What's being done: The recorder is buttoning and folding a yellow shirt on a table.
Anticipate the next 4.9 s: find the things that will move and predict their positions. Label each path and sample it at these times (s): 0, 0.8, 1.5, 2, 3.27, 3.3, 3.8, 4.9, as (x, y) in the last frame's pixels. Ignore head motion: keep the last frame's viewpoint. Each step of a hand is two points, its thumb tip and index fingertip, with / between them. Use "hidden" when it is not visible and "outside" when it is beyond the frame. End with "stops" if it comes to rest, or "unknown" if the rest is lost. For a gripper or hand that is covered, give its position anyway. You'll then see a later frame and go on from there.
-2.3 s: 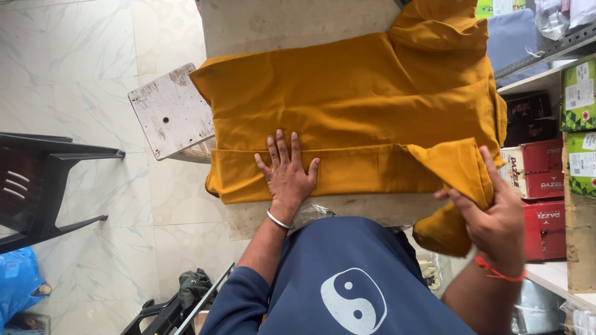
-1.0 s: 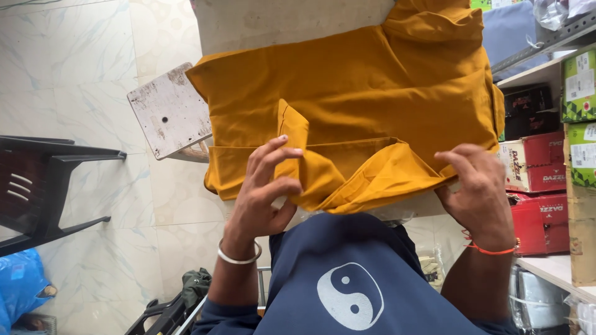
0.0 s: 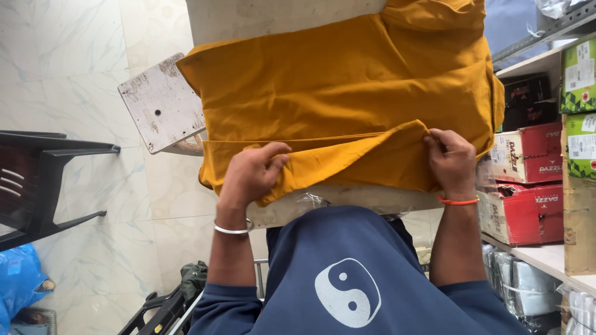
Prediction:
left hand: (287, 158)/(287, 150) (295, 166)/(296, 157) (265, 128)/(276, 120) (299, 199)/(296, 184) (294, 181)/(297, 150) (293, 179)/(298, 151) (256, 125)/(265, 103) (255, 160)/(261, 153)
right hand: (427, 135)/(430, 130) (426, 137)/(433, 136) (437, 203)/(445, 152) (494, 146)/(493, 141) (467, 131)/(465, 120) (468, 131)/(466, 119) (467, 142)/(470, 128) (462, 150)/(464, 156)

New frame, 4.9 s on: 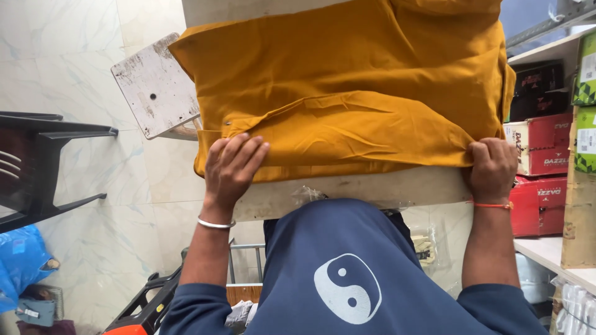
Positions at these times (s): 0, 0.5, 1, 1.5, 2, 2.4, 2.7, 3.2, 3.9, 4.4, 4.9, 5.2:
left hand: (258, 151)/(265, 143) (239, 156)/(239, 153) (212, 158)/(226, 149) (195, 174)/(200, 155) (207, 190)/(216, 160) (274, 157)/(265, 130) (286, 153)/(275, 125) (284, 150)/(262, 120) (247, 143)/(214, 121) stops
right hand: (472, 146)/(474, 152) (475, 148)/(475, 149) (468, 152)/(466, 140) (478, 158)/(478, 155) (462, 170)/(468, 153) (372, 158)/(380, 128) (352, 157)/(355, 127) (405, 140)/(424, 107) (421, 128)/(462, 101) stops

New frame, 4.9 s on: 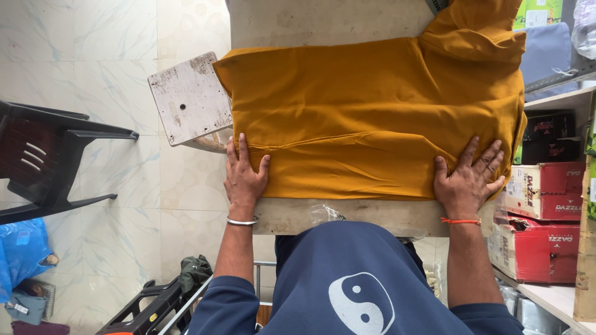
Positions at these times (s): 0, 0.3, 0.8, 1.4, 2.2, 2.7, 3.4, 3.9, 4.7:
left hand: (268, 156)/(241, 133) (268, 156)/(241, 133) (316, 175)/(297, 143) (321, 177)/(309, 144) (295, 164)/(276, 134) stops
right hand: (438, 156)/(477, 136) (438, 157)/(477, 137) (399, 176)/(414, 153) (386, 179)/(397, 149) (443, 163)/(471, 139) (444, 164)/(477, 140) stops

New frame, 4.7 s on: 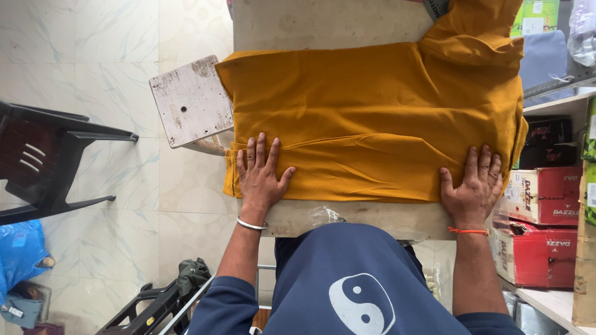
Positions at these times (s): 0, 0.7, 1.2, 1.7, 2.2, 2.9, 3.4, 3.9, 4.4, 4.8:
mustard yellow shirt: (377, 122) (375, 122) (375, 123) (379, 133) (376, 126) (371, 134) (374, 157) (372, 162) stops
left hand: (294, 168)/(277, 139) (291, 167)/(273, 137) (290, 167)/(270, 138) (288, 172)/(271, 144) (262, 90)/(248, 54) (267, 92)/(263, 82) (240, 143)/(247, 141) (225, 150)/(230, 139) (222, 140)/(229, 136) (224, 147)/(233, 139)
right hand: (442, 169)/(474, 147) (441, 170)/(473, 148) (441, 170)/(473, 148) (443, 185)/(473, 164) (452, 82)/(462, 58) (451, 84)/(442, 68) (458, 139)/(453, 129) (457, 127)/(452, 124) (463, 153)/(462, 129) (474, 130)/(465, 128)

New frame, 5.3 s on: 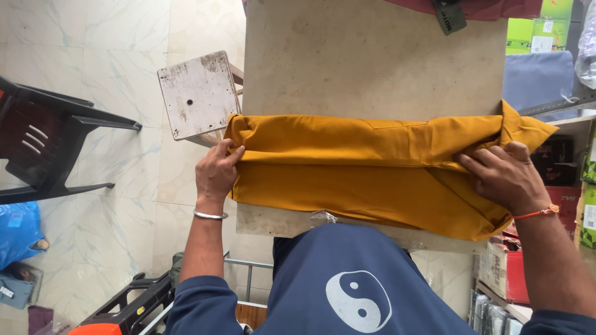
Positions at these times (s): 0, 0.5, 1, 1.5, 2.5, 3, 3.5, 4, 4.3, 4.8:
mustard yellow shirt: (376, 170) (378, 168) (375, 172) (384, 169) (389, 170) (381, 156) (375, 150) (382, 158) (366, 164) (358, 165)
left hand: (231, 157)/(243, 149) (229, 161)/(242, 147) (272, 170)/(265, 142) (290, 151)/(275, 118) (244, 124)/(250, 132) (255, 103)/(221, 88) (303, 113)/(280, 84) (267, 143)/(271, 126) (252, 138)/(259, 122) (220, 123)/(229, 117)
right hand: (476, 171)/(460, 159) (447, 171)/(464, 171) (458, 167)/(457, 173) (426, 143)/(425, 127) (414, 149)/(444, 120) (377, 134)/(394, 103) (377, 130)/(394, 100) (384, 137)/(404, 105) (378, 163)/(387, 149) (371, 167)/(375, 155)

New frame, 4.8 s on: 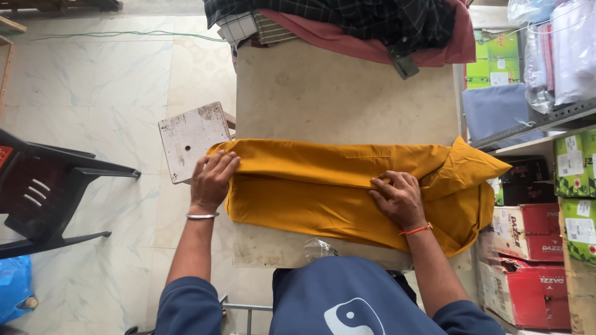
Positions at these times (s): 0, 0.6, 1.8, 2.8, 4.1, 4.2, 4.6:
mustard yellow shirt: (359, 193) (360, 190) (365, 192) (366, 192) (371, 191) (371, 188) (368, 182)
left hand: (228, 163)/(236, 158) (279, 183)/(271, 154) (269, 156)/(245, 139) (308, 169)/(289, 145) (312, 164)/(292, 140) stops
right hand: (371, 193)/(374, 182) (373, 190)/(374, 182) (372, 174)/(389, 148) (374, 171)/(390, 145) (511, 140)/(502, 128) (532, 134)/(525, 121) (430, 154)/(428, 143)

